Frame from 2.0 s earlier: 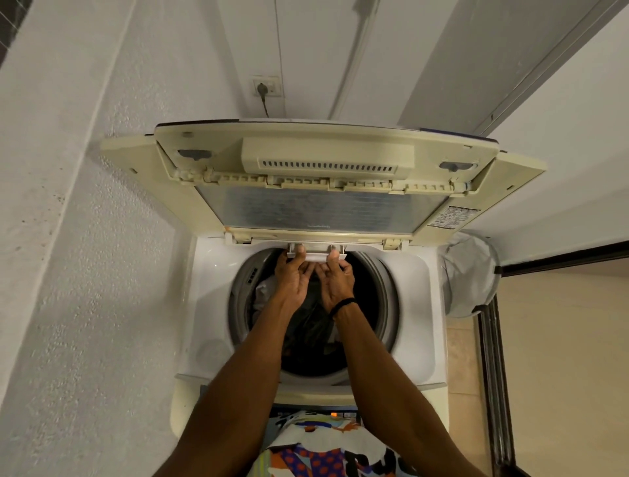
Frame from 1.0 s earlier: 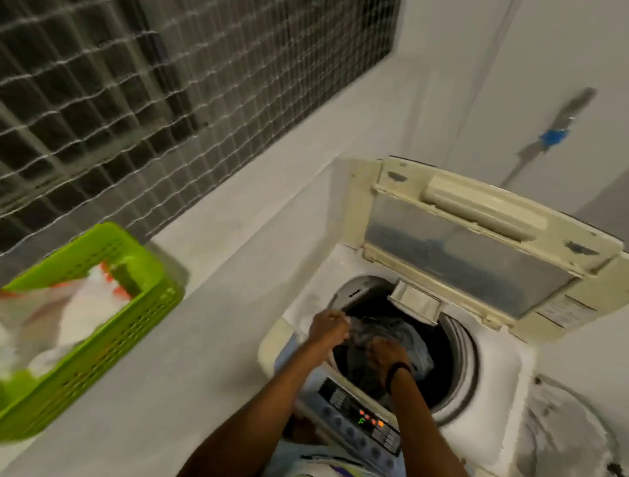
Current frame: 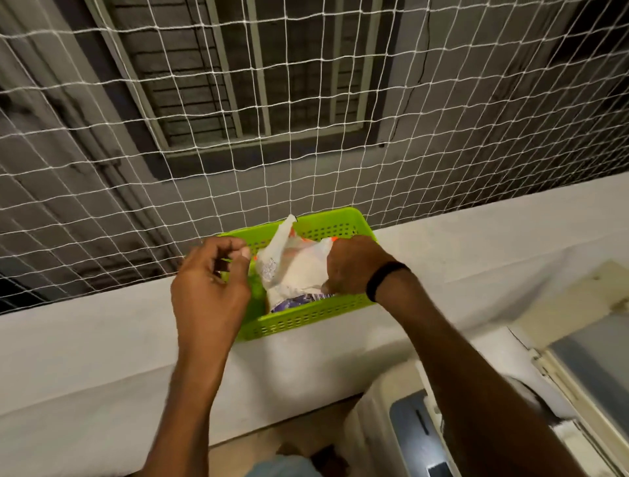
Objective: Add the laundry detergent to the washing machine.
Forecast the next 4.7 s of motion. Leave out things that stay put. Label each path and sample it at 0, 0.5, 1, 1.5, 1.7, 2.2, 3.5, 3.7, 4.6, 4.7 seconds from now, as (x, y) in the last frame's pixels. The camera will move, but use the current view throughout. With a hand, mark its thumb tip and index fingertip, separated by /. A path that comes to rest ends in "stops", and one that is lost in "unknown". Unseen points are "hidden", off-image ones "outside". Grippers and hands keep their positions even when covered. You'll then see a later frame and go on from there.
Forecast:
small metal spoon: hidden (326, 274) (350, 264) (358, 254) (357, 254) (391, 256) outside outside (427, 290) (372, 271)
left hand: (241, 249)/(242, 245) (243, 266)/(227, 247) (263, 260)/(255, 240) (264, 259)/(255, 241) (267, 259)/(256, 240) (305, 249)/(305, 239) (532, 471)/(538, 470) outside (424, 379)/(432, 375) (397, 372)/(403, 366)
right hand: (322, 288)/(337, 267) (342, 276)/(353, 275) (375, 255)/(364, 262) (384, 245)/(373, 249) (384, 249)/(375, 252) (438, 266)/(427, 263) outside outside (463, 304)/(453, 296) (409, 272)/(401, 267)

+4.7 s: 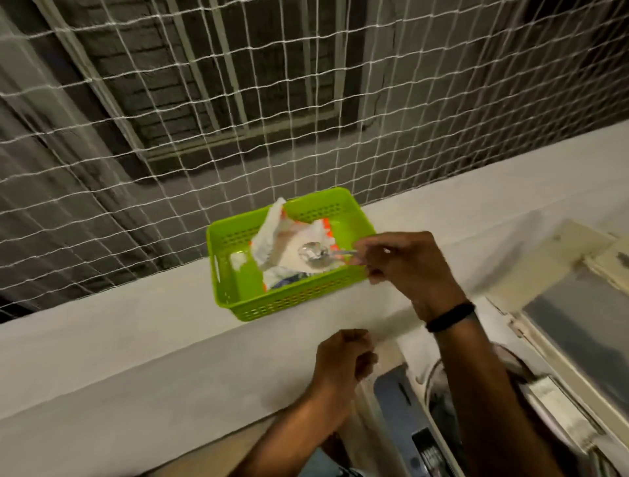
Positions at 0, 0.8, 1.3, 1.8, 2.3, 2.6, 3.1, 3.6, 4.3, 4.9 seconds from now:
small metal spoon: (330, 253) (308, 241) (322, 231) (442, 261) outside (608, 429) (587, 424) (594, 433) (541, 320) (335, 239)
left hand: (367, 348)/(372, 341) (333, 336)/(336, 332) (348, 338)/(349, 338) (401, 364)/(405, 366) (512, 389)/(513, 396) (538, 388)/(526, 393) (540, 395)/(535, 400) (544, 392)/(533, 393) (480, 294)/(482, 295) (253, 217)/(258, 213)
right hand: (365, 249)/(359, 246) (332, 231)/(326, 239) (360, 227)/(351, 226) (492, 278)/(481, 271) outside outside (603, 455)/(599, 440) (609, 463)/(605, 456) (566, 352)/(558, 343) (363, 237)/(354, 237)

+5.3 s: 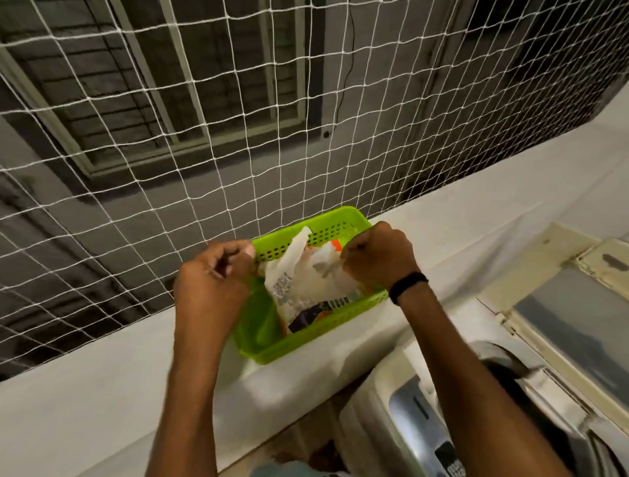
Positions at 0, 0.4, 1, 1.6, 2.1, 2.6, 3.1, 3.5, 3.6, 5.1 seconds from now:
small metal spoon: (329, 263) (327, 263) (379, 253) (582, 325) (611, 421) (590, 415) (584, 409) (541, 344) (530, 324) (331, 260)
left hand: (252, 247)/(257, 247) (263, 242)/(267, 240) (297, 234)/(304, 229) (506, 301)/(508, 300) (532, 381)/(528, 392) (534, 382)/(529, 393) (532, 370)/(535, 379) (499, 333)/(506, 337) (483, 327)/(490, 327) (246, 285)/(249, 275)
right hand: (346, 251)/(351, 249) (354, 253)/(354, 261) (426, 257)/(418, 254) outside outside (603, 448)/(601, 427) (610, 437)/(604, 431) (581, 375)/(571, 365) (565, 354)/(554, 344) (368, 251)/(360, 255)

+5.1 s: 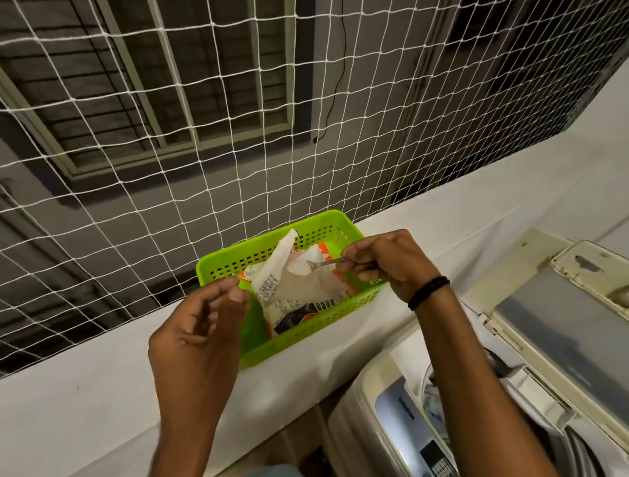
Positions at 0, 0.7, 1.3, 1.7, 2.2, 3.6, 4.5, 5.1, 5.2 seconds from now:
small metal spoon: (317, 265) (329, 268) (352, 263) (477, 305) (591, 404) (569, 379) (327, 275) (312, 281) (317, 275)
left hand: (232, 290)/(235, 280) (256, 293)/(261, 282) (298, 302)/(303, 292) (418, 326)/(421, 319) (506, 392)/(508, 402) (529, 357)/(532, 356) (261, 283)/(257, 258) (267, 279)/(265, 267) (265, 277)/(265, 268)
right hand: (353, 256)/(345, 259) (358, 256)/(351, 260) (397, 262)/(387, 263) (536, 325)/(525, 323) (614, 438)/(615, 431) (600, 411)/(597, 402) (348, 265)/(345, 263) (350, 268)/(338, 270) (358, 265)/(346, 266)

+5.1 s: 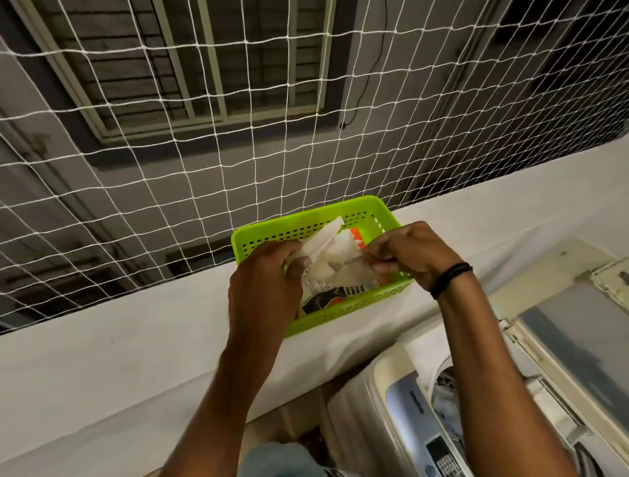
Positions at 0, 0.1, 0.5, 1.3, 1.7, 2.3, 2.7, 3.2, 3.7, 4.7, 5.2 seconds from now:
small metal spoon: (344, 264) (350, 258) (379, 249) (546, 350) (611, 438) (579, 429) (584, 427) (582, 418) (496, 295) (333, 260) (358, 257)
left hand: (303, 256)/(301, 244) (301, 253)/(301, 245) (306, 251)/(304, 243) (480, 315)/(486, 309) (530, 396)/(527, 406) (520, 394)/(511, 397) (522, 393)/(521, 397) (522, 374)/(526, 377) (467, 307)/(475, 299) (290, 253)/(295, 246) (291, 248)/(299, 243)
right hand: (384, 255)/(372, 256) (393, 253)/(380, 252) (422, 250)/(412, 247) (599, 384)/(591, 375) outside (587, 455)/(588, 439) (591, 452)/(591, 435) (596, 449)/(593, 439) (535, 337)/(526, 323) (356, 252)/(351, 260) (396, 251)/(388, 252)

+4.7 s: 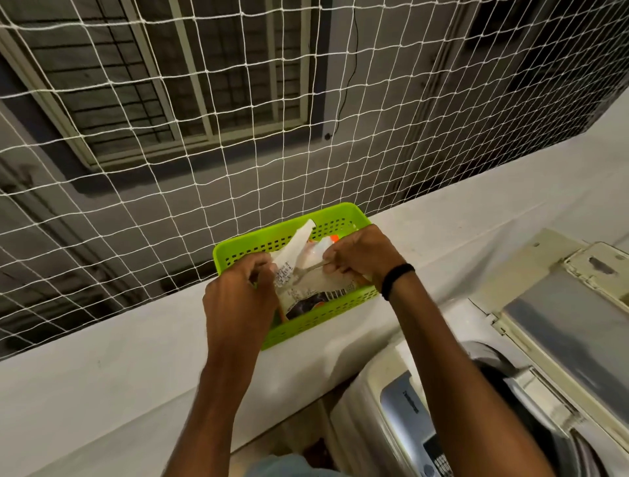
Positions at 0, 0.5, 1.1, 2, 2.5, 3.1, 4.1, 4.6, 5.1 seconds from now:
small metal spoon: (313, 267) (336, 262) (373, 254) (591, 417) (580, 423) (543, 344) (338, 269) (334, 272) (341, 252)
left hand: (267, 263)/(273, 256) (268, 258)/(276, 253) (304, 253)/(313, 250) (529, 388)/(530, 388) (527, 403)/(522, 388) (485, 350)/(486, 347) (276, 277)/(277, 262) (269, 272)/(270, 257) (278, 273)/(282, 256)
right hand: (334, 257)/(330, 266) (371, 253)/(364, 255) (420, 263)/(410, 258) (610, 448)/(603, 445) (597, 449)/(593, 435) (569, 373)/(563, 364) (355, 249)/(359, 253) (374, 254)/(361, 257) (380, 251)/(371, 248)

